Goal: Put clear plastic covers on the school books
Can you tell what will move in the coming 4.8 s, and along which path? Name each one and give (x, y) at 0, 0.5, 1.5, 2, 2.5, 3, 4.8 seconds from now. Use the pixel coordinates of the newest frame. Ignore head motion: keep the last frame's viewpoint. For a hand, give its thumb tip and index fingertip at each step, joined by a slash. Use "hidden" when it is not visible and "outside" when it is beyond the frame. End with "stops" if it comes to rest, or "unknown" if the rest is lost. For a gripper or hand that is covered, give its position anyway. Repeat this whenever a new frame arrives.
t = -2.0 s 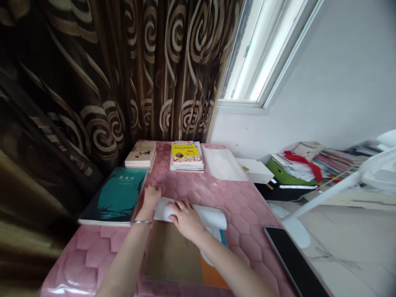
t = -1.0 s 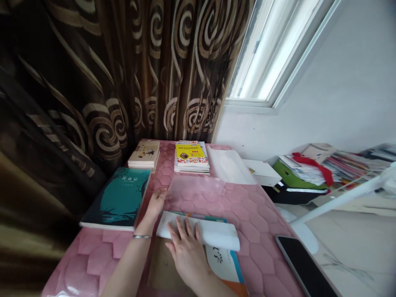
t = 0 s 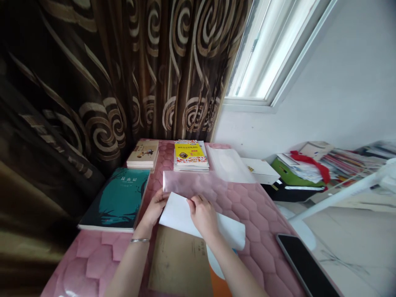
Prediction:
clear plastic book cover: (194, 186) (194, 188) (195, 188) (196, 188) (195, 188) (197, 187) (195, 195)
left hand: (173, 200)/(173, 189) (171, 201)/(171, 191) (170, 197)/(168, 194) (171, 197)/(168, 196) (171, 195)/(166, 198) (167, 193)/(164, 198) (170, 201)/(165, 188)
right hand: (190, 199)/(191, 206) (188, 199)/(189, 205) (228, 201)/(227, 206) (224, 199)/(225, 202) (226, 199)/(230, 201) (227, 202)/(228, 203) (172, 229)/(169, 210)

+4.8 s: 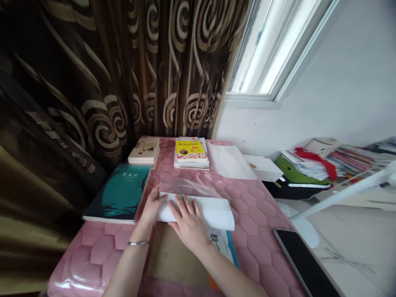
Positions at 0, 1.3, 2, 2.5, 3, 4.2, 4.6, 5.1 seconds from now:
tan, blue and orange math textbook: (191, 239) (191, 243) (192, 242) (193, 236) (194, 235) (193, 235) (196, 235) (196, 233)
left hand: (169, 194)/(164, 183) (167, 195)/(161, 183) (169, 199)/(167, 189) (166, 196)/(163, 190) (167, 197)/(164, 192) (165, 201)/(162, 203) (165, 199)/(163, 207) (166, 199)/(162, 208)
right hand: (171, 222)/(168, 203) (172, 223)/(172, 203) (171, 218)/(170, 200) (219, 203)/(232, 192) (227, 201)/(227, 197) (227, 204)/(225, 208) (226, 204)/(229, 216) (226, 205)/(230, 216)

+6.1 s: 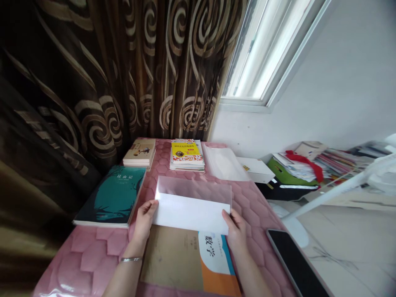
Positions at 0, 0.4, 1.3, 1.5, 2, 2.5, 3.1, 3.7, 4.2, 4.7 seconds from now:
tan, blue and orange math textbook: (190, 238) (189, 237) (189, 235) (189, 234) (189, 234) (189, 232) (190, 231) stops

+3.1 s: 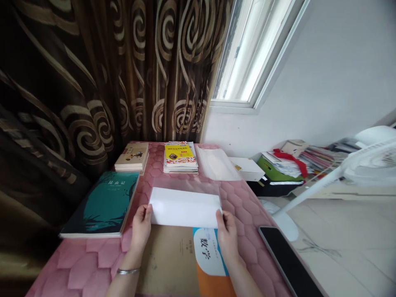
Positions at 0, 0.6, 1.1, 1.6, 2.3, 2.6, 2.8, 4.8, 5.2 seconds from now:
left hand: (152, 205)/(151, 212) (152, 206)/(150, 206) (152, 205)/(151, 207) (152, 206)/(151, 207) (151, 206)/(150, 208) (150, 206)/(148, 212) (152, 205)/(151, 204) unknown
right hand: (218, 212)/(218, 215) (216, 209)/(214, 214) (218, 208)/(216, 212) (217, 207)/(215, 208) (216, 210)/(216, 217) (216, 207)/(219, 218) (216, 206)/(215, 211) (217, 203)/(216, 211) (215, 206)/(213, 204)

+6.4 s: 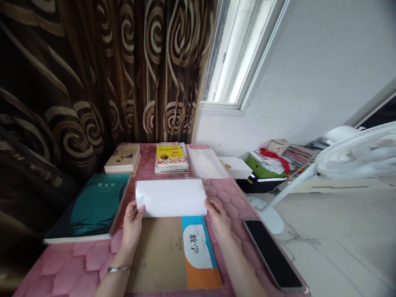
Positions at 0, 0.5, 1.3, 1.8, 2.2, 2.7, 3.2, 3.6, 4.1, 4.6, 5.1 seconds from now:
clear plastic book cover: (171, 196) (171, 199) (168, 204) (168, 203) (170, 194) (171, 193) (171, 194) (172, 195) (175, 195) stops
left hand: (145, 206)/(141, 203) (144, 205)/(141, 205) (184, 192)/(183, 187) (185, 196)/(186, 189) (183, 185)/(187, 176) (182, 184)/(186, 175) (185, 185)/(188, 177) (147, 183)/(143, 179) (141, 204)/(136, 207) (141, 205)/(137, 208) (145, 198)/(142, 205)
right hand: (206, 201)/(205, 204) (206, 205)/(205, 210) (203, 207)/(203, 209) (202, 208)/(202, 214) (203, 197)/(201, 204) (202, 196)/(200, 202) (201, 196)/(203, 196) (202, 197)/(203, 199) stops

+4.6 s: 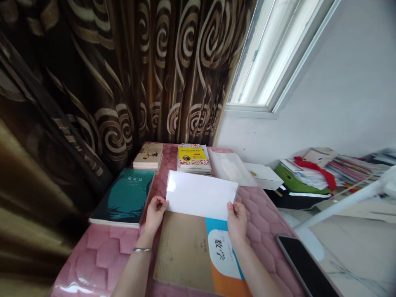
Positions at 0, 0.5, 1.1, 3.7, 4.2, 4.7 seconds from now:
tan, blue and orange math textbook: (199, 229) (199, 228) (198, 228) (206, 222) (203, 223) (201, 223)
clear plastic book cover: (201, 195) (202, 195) (201, 195) (184, 222) (175, 223) (178, 224)
left hand: (168, 201)/(163, 202) (172, 194)/(168, 201) (171, 192)/(169, 199) unknown
right hand: (229, 202)/(232, 206) (230, 203)/(231, 206) (230, 203)/(231, 206) (184, 188)/(179, 182) (188, 222)/(183, 211) (184, 227)/(182, 210)

